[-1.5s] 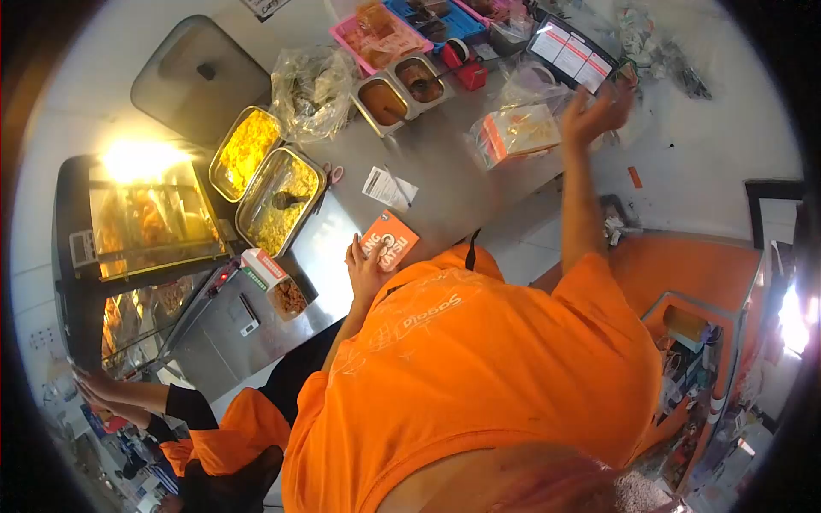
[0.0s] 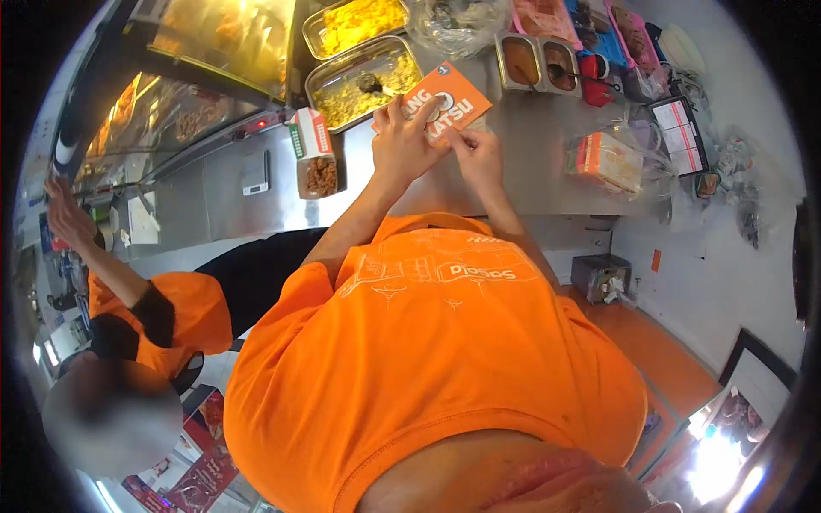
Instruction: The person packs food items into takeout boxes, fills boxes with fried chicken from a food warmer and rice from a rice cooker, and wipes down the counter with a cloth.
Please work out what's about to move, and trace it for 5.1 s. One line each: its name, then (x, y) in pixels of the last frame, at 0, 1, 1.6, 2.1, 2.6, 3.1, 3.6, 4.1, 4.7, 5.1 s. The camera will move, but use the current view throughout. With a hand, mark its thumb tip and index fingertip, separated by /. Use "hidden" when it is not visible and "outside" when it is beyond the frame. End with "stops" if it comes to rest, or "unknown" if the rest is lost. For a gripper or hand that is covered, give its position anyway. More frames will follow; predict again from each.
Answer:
orange Mang Katsu box: (439, 106) (416, 165) (416, 165) (416, 165) (416, 165) (416, 177) (424, 183) (450, 160) (448, 147) (448, 147)
small white, orange and green food carton: (314, 156) (305, 161) (328, 169) (345, 153) (426, 156) (425, 130) (420, 147) (465, 128) stops
left hand: (445, 142)/(439, 98) (292, 139)/(279, 123) (316, 194)/(321, 165) (332, 146)/(346, 139) (421, 187)/(433, 159) (423, 161)/(430, 120) (426, 162)/(413, 162) (382, 190)/(380, 175) (212, 271)/(212, 265) (176, 285)/(179, 280)
right hand: (449, 133)/(453, 142) (297, 142)/(309, 118) (327, 187)/(333, 172) (340, 172)/(339, 157) (481, 158)/(482, 150) (412, 190)/(421, 181) (433, 161)/(437, 154) (423, 144)/(443, 130) (111, 196)/(115, 189) (51, 182)/(50, 169)

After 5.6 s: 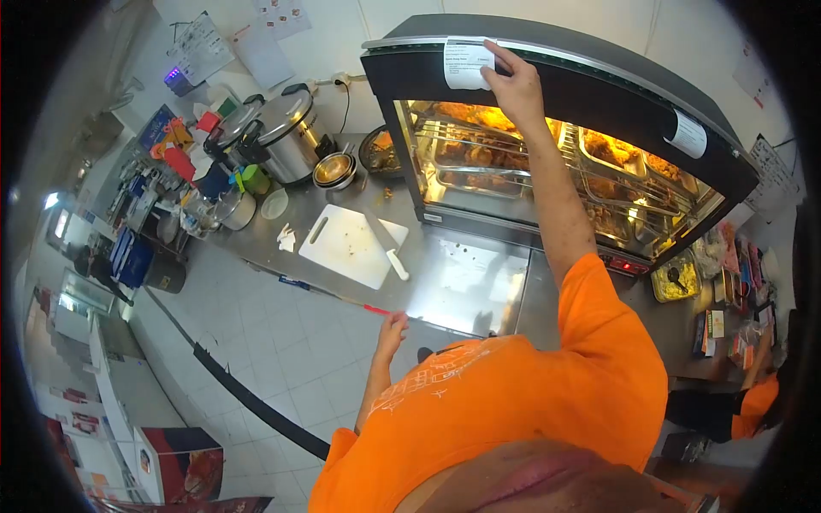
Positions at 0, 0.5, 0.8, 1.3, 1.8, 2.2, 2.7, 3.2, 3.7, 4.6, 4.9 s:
white order ticket: (468, 64) (441, 66) (430, 70) (425, 67) (425, 67) (425, 67) (425, 67) (425, 67) hidden hidden hidden
white order ticket: (688, 133) (688, 133) (688, 133) (684, 131) (615, 89) (491, 73) (468, 68) (431, 65) hidden hidden hidden
left hand: (405, 317)/(403, 313) (393, 311)/(394, 307) (402, 309)/(403, 306) (420, 324)/(419, 322) (436, 321)/(435, 320) (359, 412)/(362, 415) (321, 389)/(324, 391) (270, 332)/(272, 334) (241, 302)/(236, 301) (197, 143)/(197, 143) (211, 147)/(212, 147)
right hand: (482, 69)/(485, 43) (455, 68)/(456, 45) (438, 72)/(444, 50) (696, 116)/(726, 137) (624, 83)/(632, 75) (489, 58)/(503, 53) (473, 69)/(479, 47) (433, 75)/(451, 55) (231, 219)/(232, 214) (233, 220)/(237, 216) (224, 227)/(228, 225)

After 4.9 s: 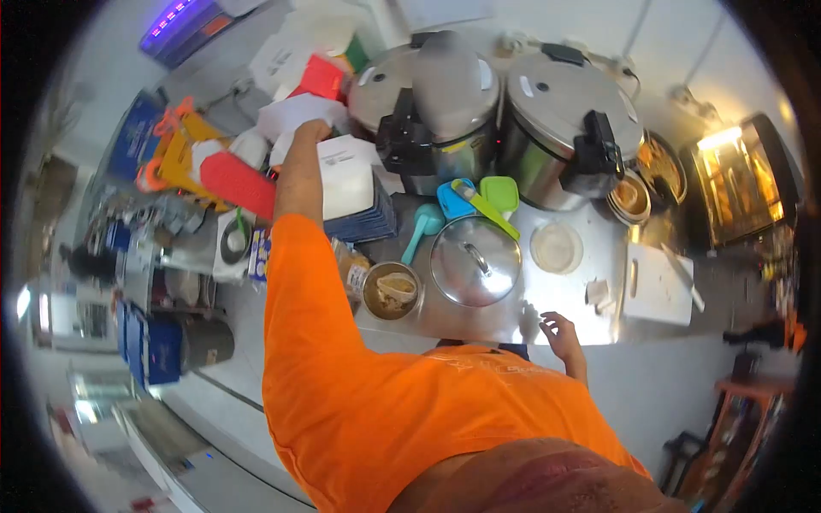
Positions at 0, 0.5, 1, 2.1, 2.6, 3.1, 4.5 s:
red takeout box with white inside: (298, 115) (284, 106) (504, 119) (558, 312) (554, 321) (559, 337) (687, 403)
red takeout box with white inside: hidden hidden hidden (299, 118) (297, 124) (298, 118) (655, 361)
left hand: (327, 138)/(321, 137) (316, 114)/(317, 113) (515, 207)/(539, 185) (328, 123)/(318, 118) (335, 120)/(326, 116) (333, 121)/(327, 115) (672, 378)/(673, 366)
right hand: (545, 325)/(545, 317) (546, 351)/(548, 344) (586, 339)/(585, 315) (581, 335)/(580, 334) (572, 349)/(573, 348) (580, 363)/(579, 362) (692, 422)/(707, 412)

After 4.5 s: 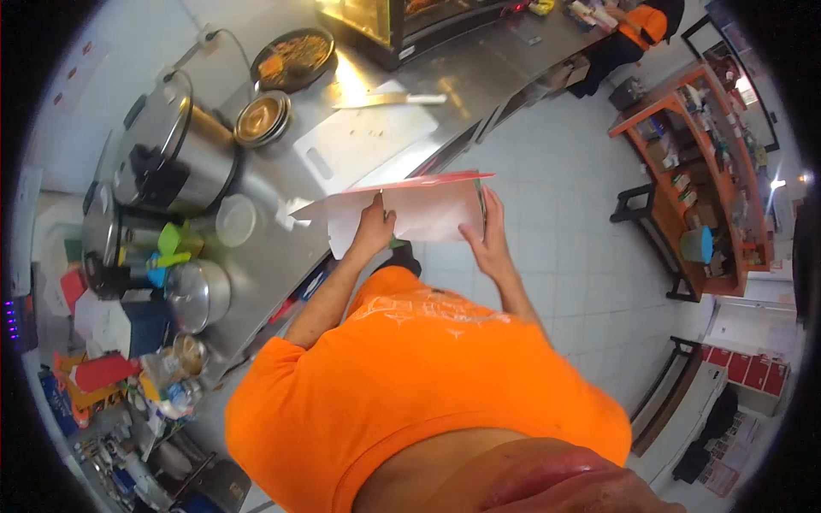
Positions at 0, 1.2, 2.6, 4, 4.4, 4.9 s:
red takeout box with white inside: (443, 209) (492, 46) stops
red takeout box with white inside: (353, 215) (445, 63) stops
left hand: (395, 207)/(388, 193) (333, 198)/(311, 196) (402, 135)/(396, 119) (546, 24)/(542, 24) (565, 22)/(561, 22) outside
right hand: (473, 220)/(484, 190) (499, 136)/(494, 128) (511, 235)/(513, 237) (583, 6)/(576, 4) outside outside

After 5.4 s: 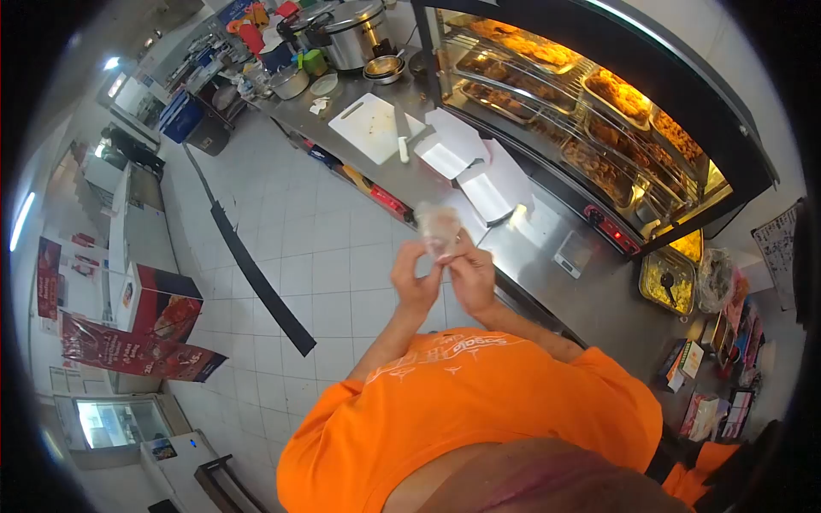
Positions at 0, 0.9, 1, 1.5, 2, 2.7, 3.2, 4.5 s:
metal tray of fried chicken: (511, 77) (511, 77) (511, 77) (511, 77) (511, 77) (504, 81) (478, 70) (479, 77)
food warmer sliding glass door: (507, 80) (507, 80) (507, 80) (488, 72) (495, 71) (558, 103) stops
left hand: (443, 252)/(436, 245) (361, 158)/(362, 150) (355, 140)/(356, 128) (342, 118)/(351, 112) (353, 114)/(361, 109) (374, 119)/(383, 116) (371, 128)/(378, 126) (407, 137)/(408, 139)
right hand: (453, 255)/(444, 256) (368, 100)/(375, 97) (386, 75)/(395, 70) (423, 54)/(428, 55) (437, 58)/(446, 58) (494, 66)/(501, 73) (470, 66)/(469, 56) (455, 52)/(470, 53)

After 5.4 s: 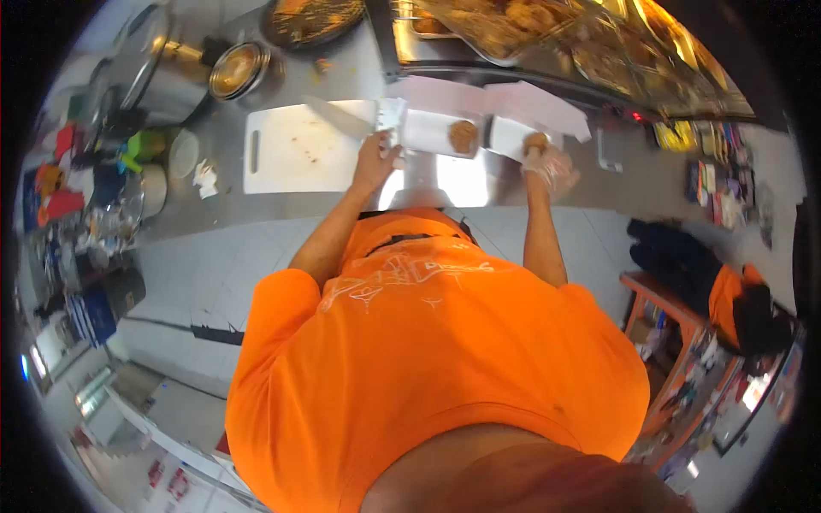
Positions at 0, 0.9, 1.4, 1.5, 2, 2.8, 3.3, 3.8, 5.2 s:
metal tray of fried chicken: (503, 26) (503, 26) (503, 26) (503, 26) (503, 26) (503, 26) (503, 26) (484, 17) hidden
dark stone pestle: hidden (279, 33) (456, 130) (459, 130) (536, 136) (427, 129) (310, 24) stops
food warmer sliding glass door: (612, 45) (612, 45) (612, 45) (612, 45) (612, 45) (612, 45) (612, 45) (612, 45) (503, 23)
left hand: (396, 148)/(385, 134) (256, 209)/(256, 203) (406, 143)/(402, 130) (402, 151)/(399, 139) (399, 132)/(397, 138) (353, 159)/(350, 158) (295, 216)/(296, 212) (282, 186)/(283, 182) (255, 314)/(252, 311)
right hand: (528, 146)/(541, 144) (272, 51)/(283, 43) (445, 126)/(465, 123) (448, 125)/(467, 123) (523, 133)/(529, 133) (431, 127)/(428, 109) (296, 35)/(313, 22) (497, 35)/(498, 47) (363, 19)/(395, 10)

